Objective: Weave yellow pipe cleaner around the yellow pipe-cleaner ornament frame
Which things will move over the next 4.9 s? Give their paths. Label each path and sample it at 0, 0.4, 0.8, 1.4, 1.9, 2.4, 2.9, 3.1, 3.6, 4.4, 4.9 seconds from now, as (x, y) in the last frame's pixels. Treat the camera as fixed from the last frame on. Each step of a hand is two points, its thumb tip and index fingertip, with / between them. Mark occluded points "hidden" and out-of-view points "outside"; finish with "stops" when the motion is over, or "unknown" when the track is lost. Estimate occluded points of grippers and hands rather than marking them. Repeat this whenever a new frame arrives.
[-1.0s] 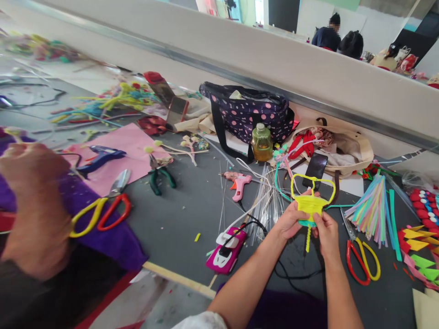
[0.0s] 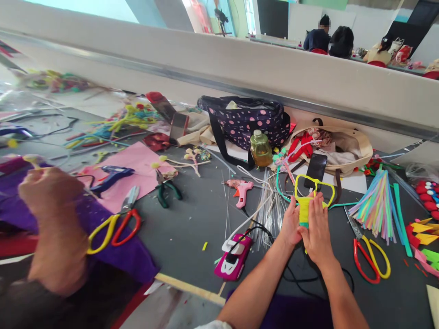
yellow pipe-cleaner ornament frame: (306, 207) (304, 207) (309, 208) (308, 209) (315, 215) (316, 218) (319, 222) (320, 224) (321, 225) (326, 230) (322, 224)
left hand: (294, 196)/(315, 192) (288, 198)/(313, 193) (288, 195)/(312, 190) (299, 201)/(307, 188) (312, 209)/(315, 194) (315, 212)/(316, 197) (318, 216)/(321, 200) (319, 216)/(323, 202) (319, 214)/(324, 205) (326, 223)/(323, 223) (322, 216)/(319, 216)
right hand: (302, 225)/(312, 201) (295, 229)/(309, 202) (330, 218)/(329, 206) (313, 220)/(313, 229) (333, 212)/(330, 220) (334, 212)/(331, 219) (345, 211)/(340, 212) (348, 211)/(344, 215) (348, 211)/(344, 212) (357, 211)/(353, 211) (336, 215)/(335, 218)

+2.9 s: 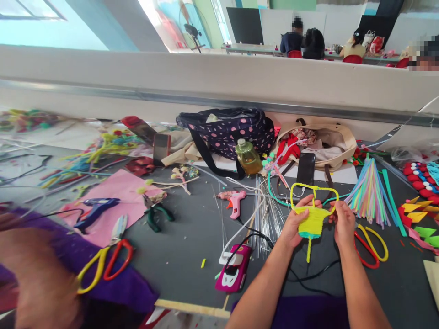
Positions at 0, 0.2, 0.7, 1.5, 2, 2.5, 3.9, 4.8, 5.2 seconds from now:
yellow pipe-cleaner ornament frame: (313, 218) (314, 220) (315, 221) (321, 225) (316, 219) (315, 221) (315, 212) (315, 210) (318, 206)
left hand: (310, 212)/(312, 197) (310, 213)/(314, 198) (311, 210)/(315, 201) (319, 218)/(317, 218) (314, 212)/(312, 213) (314, 212)/(311, 213) (309, 207)/(312, 207) (309, 207)/(311, 209) (312, 209)/(315, 209)
right hand: (336, 203)/(332, 205) (339, 203)/(337, 207) (339, 203)/(336, 204) (347, 201)/(344, 202) (328, 209)/(327, 211) (323, 215)/(323, 216) (321, 211)/(317, 211) (322, 212)/(322, 217) (325, 209)/(324, 214)

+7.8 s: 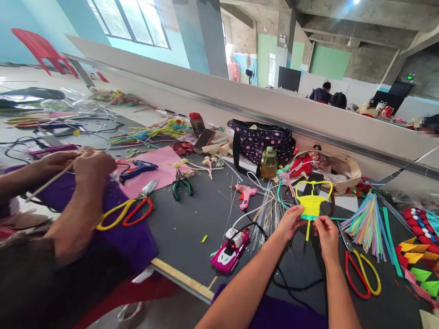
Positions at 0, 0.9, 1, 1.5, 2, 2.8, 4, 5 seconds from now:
yellow pipe-cleaner ornament frame: (311, 204) (306, 212) (307, 210) (308, 212) (310, 214) (309, 214) (309, 215) (313, 215)
yellow pipe cleaner: hidden hidden hidden hidden hidden hidden (367, 219) (363, 209)
left hand: (305, 207)/(305, 209) (303, 205)/(308, 199) (300, 202)/(309, 198) (298, 200)/(312, 200) (299, 200)/(313, 201) (300, 201)/(314, 201) (301, 202)/(313, 201) (304, 204)/(314, 200)
right hand: (316, 219)/(315, 221) (330, 220)/(328, 222) (348, 222)/(347, 224) (380, 237)/(380, 236) (371, 238)/(372, 235) (371, 240)/(368, 239) (364, 231)/(367, 240) (331, 220)/(332, 220)

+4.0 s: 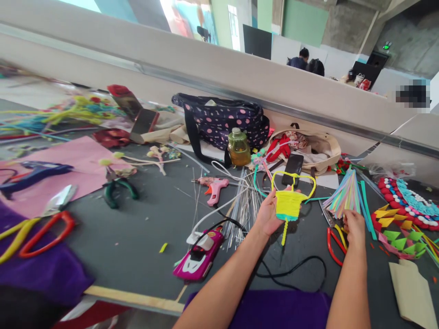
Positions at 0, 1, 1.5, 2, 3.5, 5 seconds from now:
yellow pipe-cleaner ornament frame: (289, 202) (293, 202) (293, 203) (297, 205) (301, 209) (295, 209)
yellow pipe cleaner: (346, 196) (343, 190) (358, 201) (356, 206) (362, 216) (358, 222)
left hand: (278, 190)/(292, 187) (282, 191)/(293, 186) (282, 192)/(293, 187) (289, 196)/(296, 194) (291, 197)/(293, 199) (282, 195)/(285, 201)
right hand: (344, 209)/(347, 216) (311, 205)/(312, 205) (319, 200)/(318, 201) (312, 200)/(311, 200) (313, 201)/(314, 200) (311, 202)/(311, 207)

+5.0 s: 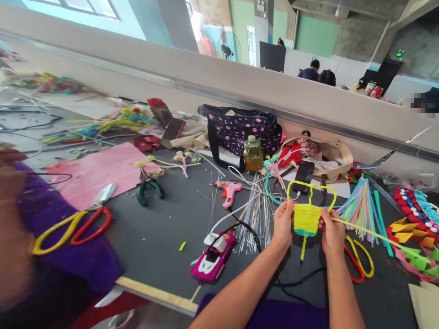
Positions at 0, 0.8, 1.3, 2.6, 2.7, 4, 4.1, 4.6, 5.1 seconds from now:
yellow pipe-cleaner ornament frame: (307, 216) (309, 214) (305, 217) (315, 232) (315, 233) (313, 216) (313, 215) (316, 223) (314, 221)
yellow pipe cleaner: (374, 234) (381, 235) (384, 240) (366, 193) (358, 191) (356, 211) (355, 210) (358, 222) (367, 220)
left hand: (295, 201)/(297, 207) (297, 200)/(300, 205) (308, 209)/(307, 208) (323, 230)/(320, 222) (324, 231)/(321, 223) (307, 208)/(305, 208) (307, 208)/(304, 209) (309, 209)/(312, 211) (308, 208)/(311, 207)
right hand: (323, 209)/(323, 215) (327, 209)/(325, 214) (341, 209)/(342, 207) (334, 208)/(334, 212) (333, 208)/(333, 212) (341, 209)/(340, 208) (339, 209)/(339, 208) (327, 209)/(328, 210) (332, 209)/(331, 210)

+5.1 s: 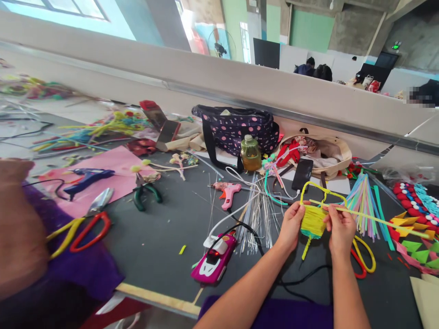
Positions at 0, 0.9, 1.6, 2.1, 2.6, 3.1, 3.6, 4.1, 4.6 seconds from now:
yellow pipe-cleaner ornament frame: (314, 218) (311, 218) (304, 211) (308, 214) (312, 217) stops
yellow pipe cleaner: (367, 217) (351, 215) (331, 205) (333, 208) (340, 213) stops
left hand: (307, 206)/(310, 205) (306, 206)/(306, 202) (291, 198)/(289, 201) (295, 202)/(292, 205) (298, 203)/(295, 206) (299, 203)/(297, 199) (300, 203)/(296, 203) (301, 204)/(300, 199) (299, 204)/(296, 205)
right hand: (331, 206)/(331, 207) (322, 208)/(321, 207) (330, 206)/(332, 207) (321, 207)/(320, 205) (325, 208)/(326, 209) stops

